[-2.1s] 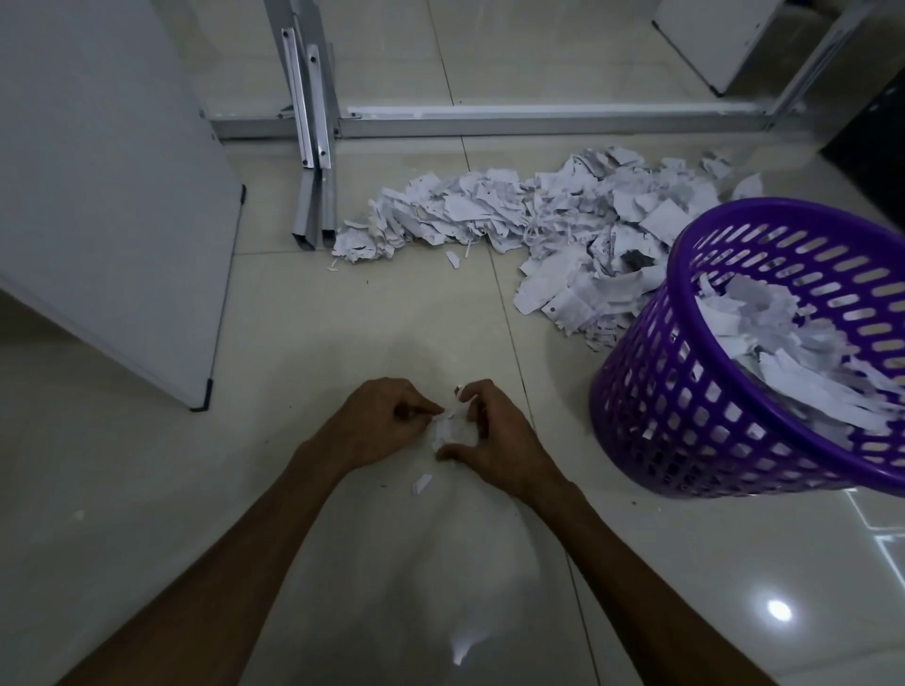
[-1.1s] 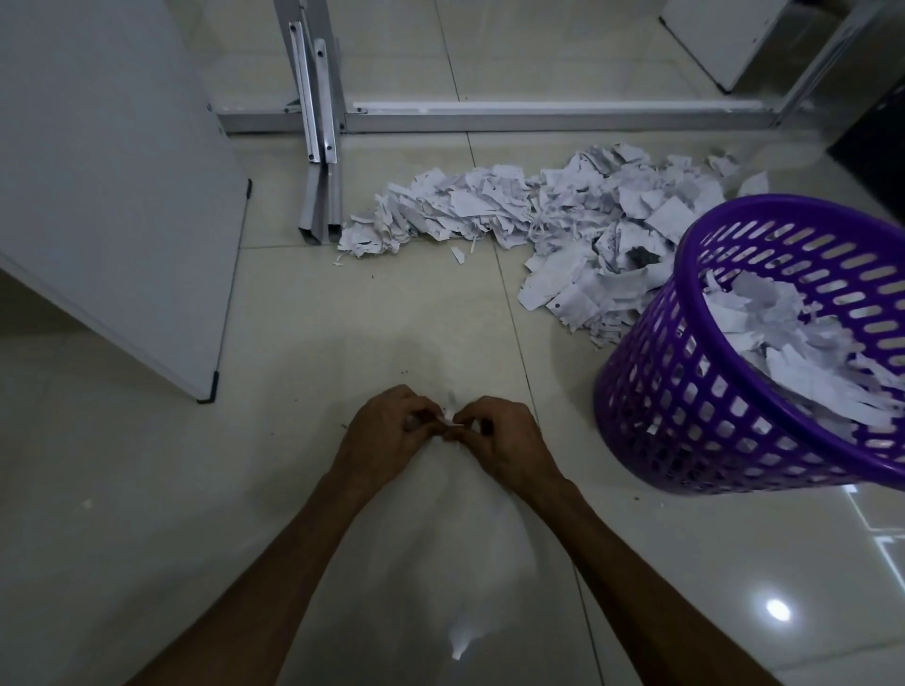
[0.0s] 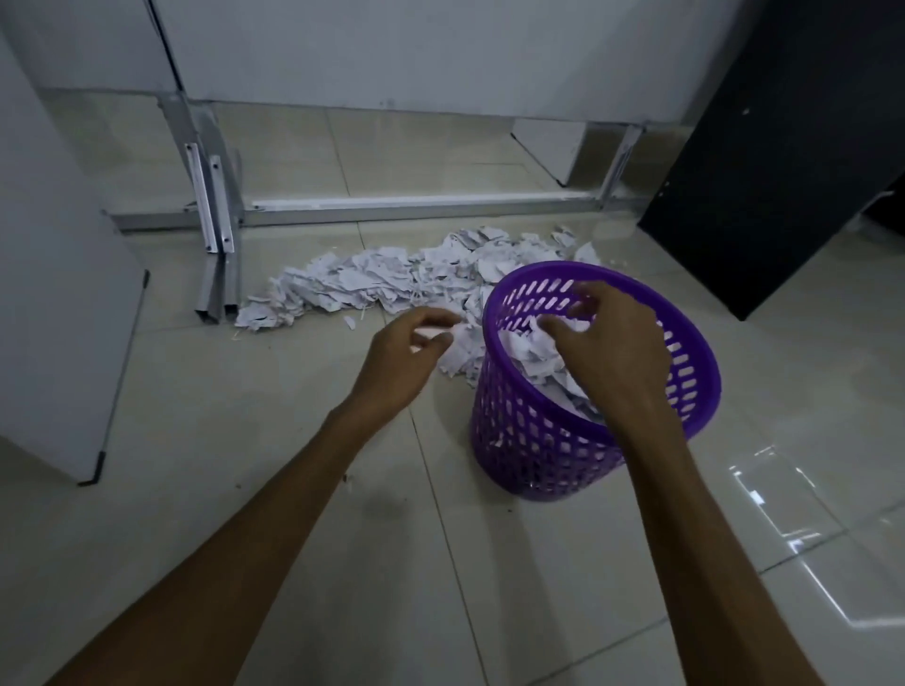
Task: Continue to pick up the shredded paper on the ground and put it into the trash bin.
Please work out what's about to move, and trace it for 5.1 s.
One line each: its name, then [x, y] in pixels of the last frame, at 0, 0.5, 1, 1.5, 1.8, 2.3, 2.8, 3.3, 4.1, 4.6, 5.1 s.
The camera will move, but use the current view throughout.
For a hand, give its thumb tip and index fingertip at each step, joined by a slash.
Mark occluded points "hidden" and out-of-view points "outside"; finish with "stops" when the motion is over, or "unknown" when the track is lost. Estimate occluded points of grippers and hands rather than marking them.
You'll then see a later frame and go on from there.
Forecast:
handful of torn white paper: [462, 351] [462, 351] [447, 340] [373, 415] [364, 422] [346, 428] [386, 330] [556, 255] [550, 356] [549, 360] hidden
left hand: [450, 332]/[463, 318] [353, 488]/[322, 442] [355, 449]/[322, 400] [328, 440]/[306, 407] [335, 427]/[315, 398] [324, 421]/[329, 417] [357, 326]/[360, 314] [531, 254]/[538, 234] [517, 307]/[535, 294] [516, 311]/[533, 293] [387, 346]/[394, 329]
right hand: [541, 316]/[573, 296] [391, 425]/[417, 381] [407, 347]/[437, 332] [364, 416]/[383, 380] [333, 433]/[370, 368] [341, 414]/[341, 401] [368, 340]/[382, 305] [539, 270]/[560, 229] [537, 384]/[530, 356] [539, 373]/[535, 352] [417, 288]/[408, 265]

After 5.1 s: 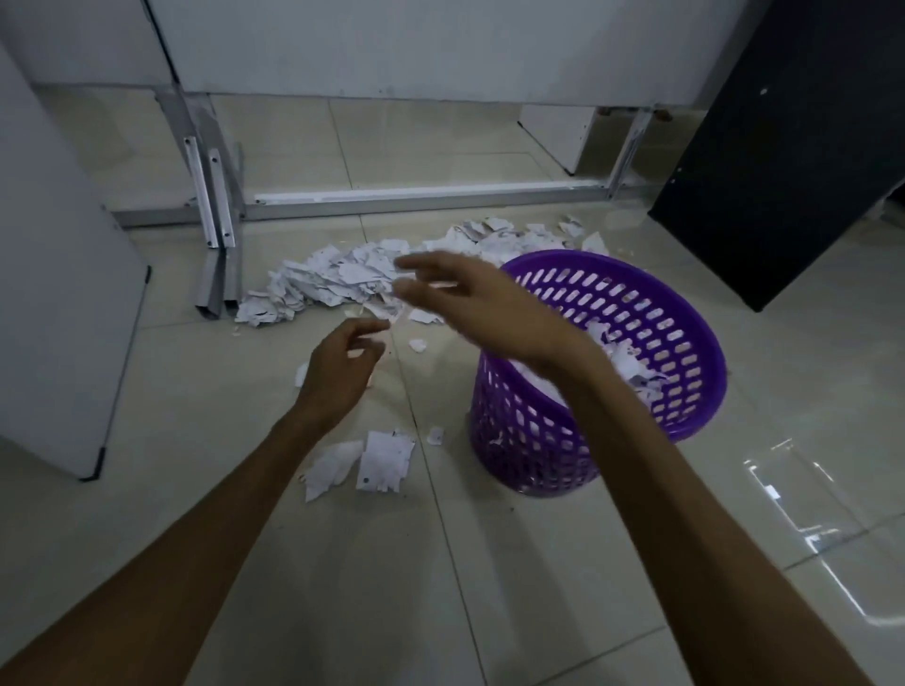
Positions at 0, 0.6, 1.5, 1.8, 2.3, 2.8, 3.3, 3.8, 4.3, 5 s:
pair of large white paper scraps: [363, 464] [367, 461] [371, 421] [405, 275] [564, 354] stops
small white paper scraps: [301, 375] [301, 375] [301, 375] [301, 375] [301, 375] [298, 379] [295, 382] [299, 389] [299, 424] [304, 434]
small white paper scrap: hidden hidden [361, 464] [361, 464] [361, 464] [361, 464] [361, 464] [356, 462] [352, 461] [336, 464]
left hand: [383, 341]/[390, 324] [337, 470]/[335, 443] [347, 422]/[341, 405] [385, 269]/[376, 253] [485, 290]/[485, 264] [330, 358]/[336, 345] [317, 399]/[298, 368] [310, 411]/[312, 379] [293, 426]/[311, 411] [305, 423]/[307, 419]
right hand: [406, 281]/[399, 257] [356, 472]/[398, 418] [361, 425]/[357, 427] [390, 282]/[387, 273] [567, 320]/[617, 280] [370, 355]/[386, 302] [381, 366]/[416, 334] [320, 439]/[331, 415] [357, 464]/[347, 453] [345, 464]/[337, 464]

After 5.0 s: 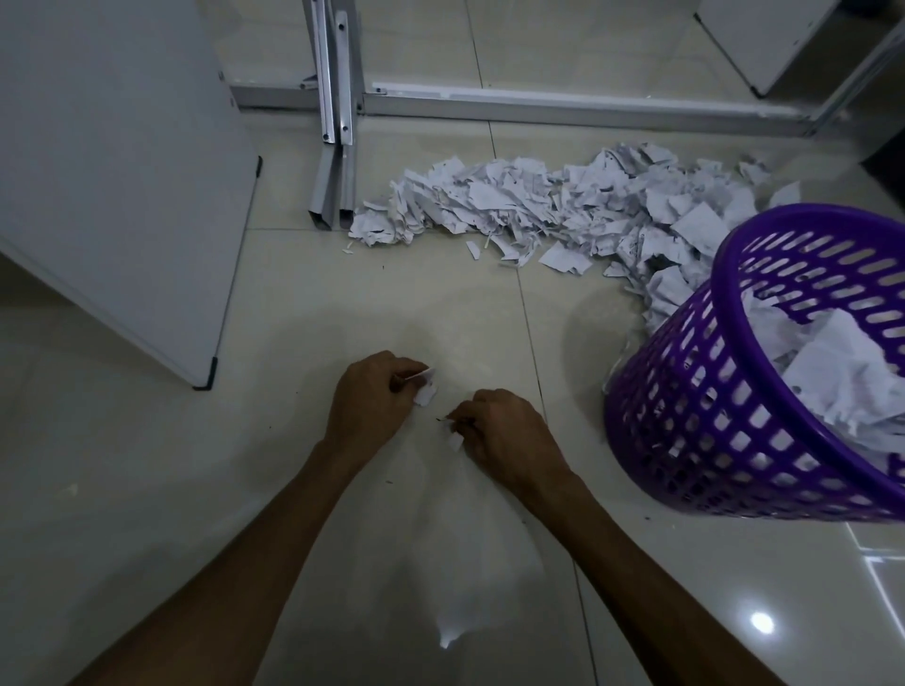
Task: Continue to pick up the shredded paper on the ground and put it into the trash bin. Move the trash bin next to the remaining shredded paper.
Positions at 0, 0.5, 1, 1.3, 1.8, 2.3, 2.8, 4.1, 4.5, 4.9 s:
purple plastic trash basket: [778, 368] [778, 368] [778, 368] [778, 368] [778, 368] [778, 368] [778, 368] [488, 266] [435, 225] [431, 227]
small white paper scraps: [423, 385] [472, 323] [795, 296] hidden hidden hidden hidden hidden hidden hidden
small white paper scrap: [451, 423] [530, 332] [876, 295] hidden hidden hidden hidden hidden hidden hidden
tiny white paper scrap: [455, 441] [455, 441] [455, 441] [455, 441] [455, 441] [448, 429] [782, 211] hidden hidden hidden
left hand: [425, 373]/[425, 366] [469, 312]/[463, 301] [830, 275]/[804, 244] [616, 296]/[615, 276] [433, 445]/[442, 423] [448, 430]/[450, 422] [676, 284]/[654, 290] [376, 214]/[375, 187] [296, 102]/[246, 112] outside
right hand: [460, 425]/[451, 423] [523, 327]/[520, 329] [880, 290]/[881, 270] [850, 284]/[868, 248] [474, 450]/[471, 433] [462, 426]/[453, 421] [776, 205]/[787, 196] [612, 135]/[626, 158] [536, 27]/[562, 86] outside/[751, 65]

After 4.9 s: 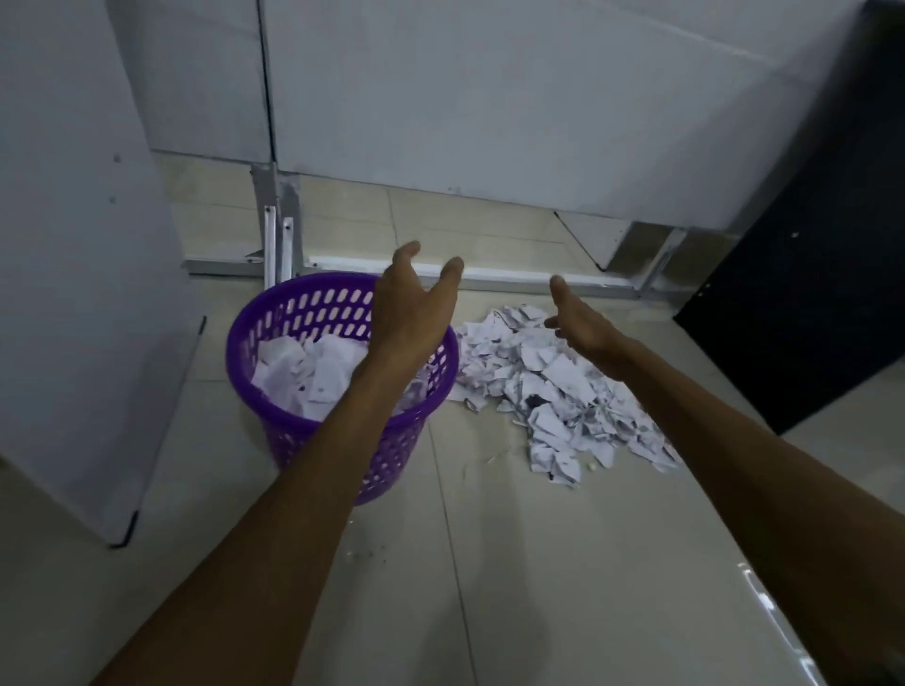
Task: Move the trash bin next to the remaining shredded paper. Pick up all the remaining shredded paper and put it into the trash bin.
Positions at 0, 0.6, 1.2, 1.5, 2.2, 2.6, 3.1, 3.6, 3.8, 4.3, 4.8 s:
bunch of torn paper with a black scrap: [537, 403] [537, 403] [539, 407] [562, 377] [464, 218] [375, 270] [335, 314] [339, 317] [341, 319] [335, 356] [339, 348]
left hand: [453, 255]/[418, 237] [543, 385]/[527, 370] [536, 411]/[541, 408] [557, 376]/[549, 368] [454, 215]/[442, 196] [368, 296]/[357, 273] [324, 337]/[319, 316] [323, 325]/[309, 305] [322, 326]/[310, 302] [316, 332]/[317, 314] [318, 314]/[326, 305]
right hand: [556, 276]/[552, 294] [558, 403]/[573, 372] [538, 413]/[548, 407] [559, 377]/[567, 375] [450, 223]/[455, 219] [362, 281]/[372, 278] [343, 293]/[359, 313] [382, 263]/[397, 298] [374, 278]/[374, 260] [345, 369]/[334, 340] [342, 328]/[347, 325]

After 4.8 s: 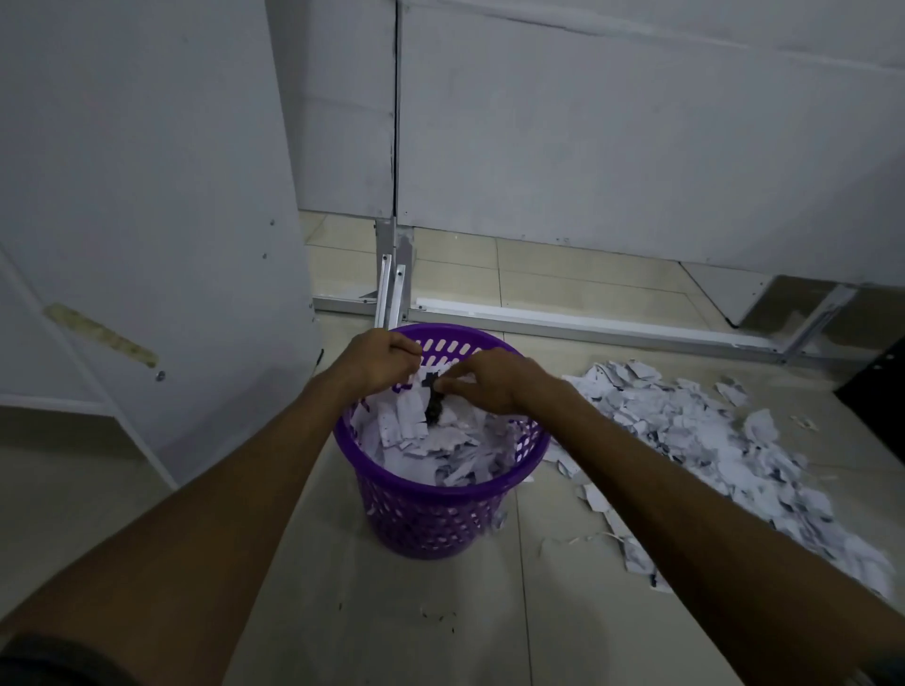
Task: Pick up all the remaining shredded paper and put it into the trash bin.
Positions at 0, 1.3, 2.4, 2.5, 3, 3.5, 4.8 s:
large bunch of shredded white paper: hidden [652, 460] [642, 478] [646, 476] [655, 468] [658, 467] [565, 318]
left hand: [414, 365]/[423, 357] [610, 440]/[598, 413] [620, 476]/[604, 448] [626, 480]/[607, 450] [632, 479]/[636, 470] [639, 463]/[650, 456] [538, 335]/[542, 309]
right hand: [435, 381]/[441, 376] [712, 479]/[741, 462] [677, 499]/[675, 480] [675, 493]/[676, 478] [641, 435]/[648, 467] [647, 452]/[652, 465] [554, 315]/[554, 328]

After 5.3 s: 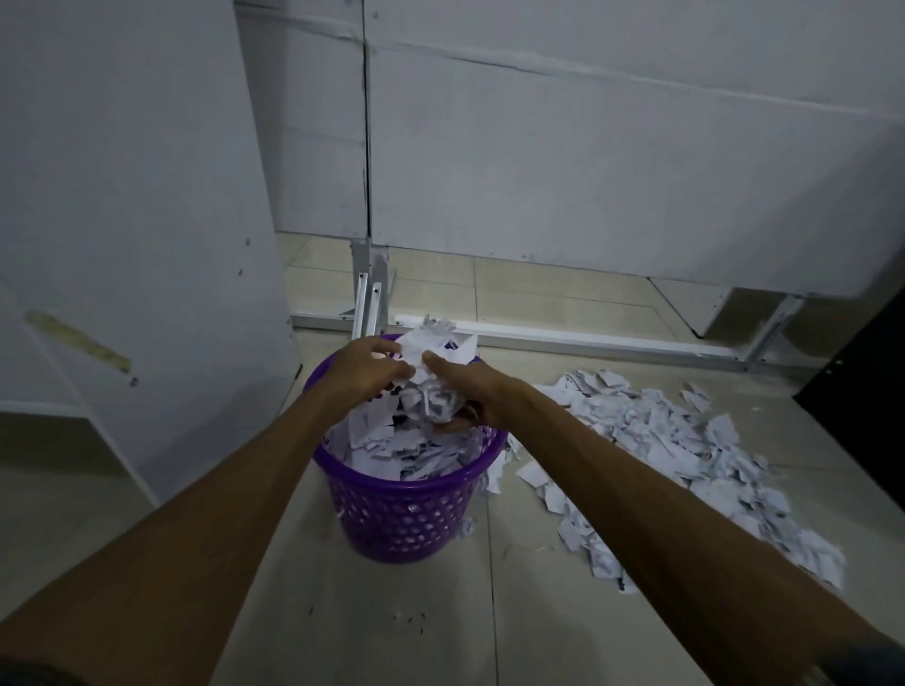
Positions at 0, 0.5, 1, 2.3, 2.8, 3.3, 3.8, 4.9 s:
large bunch of shredded white paper: [433, 371] [427, 390] [412, 407] stops
bunch of shredded white paper: [597, 549] [597, 549] [597, 549] [597, 549] [597, 549] [600, 532] [577, 513] [609, 501]
left hand: [413, 368]/[402, 354] [393, 359]/[409, 338] [391, 381]/[403, 368] [430, 326]/[428, 345] [610, 363]/[609, 364] [582, 489]/[570, 463] [563, 544]/[564, 493] [616, 492]/[594, 494]
right hand: [422, 355]/[422, 385] [457, 330]/[471, 362] [421, 391]/[417, 394] [483, 320]/[461, 353] [620, 399]/[602, 423] [604, 550]/[636, 530] [566, 537]/[599, 465] [609, 505]/[610, 501]

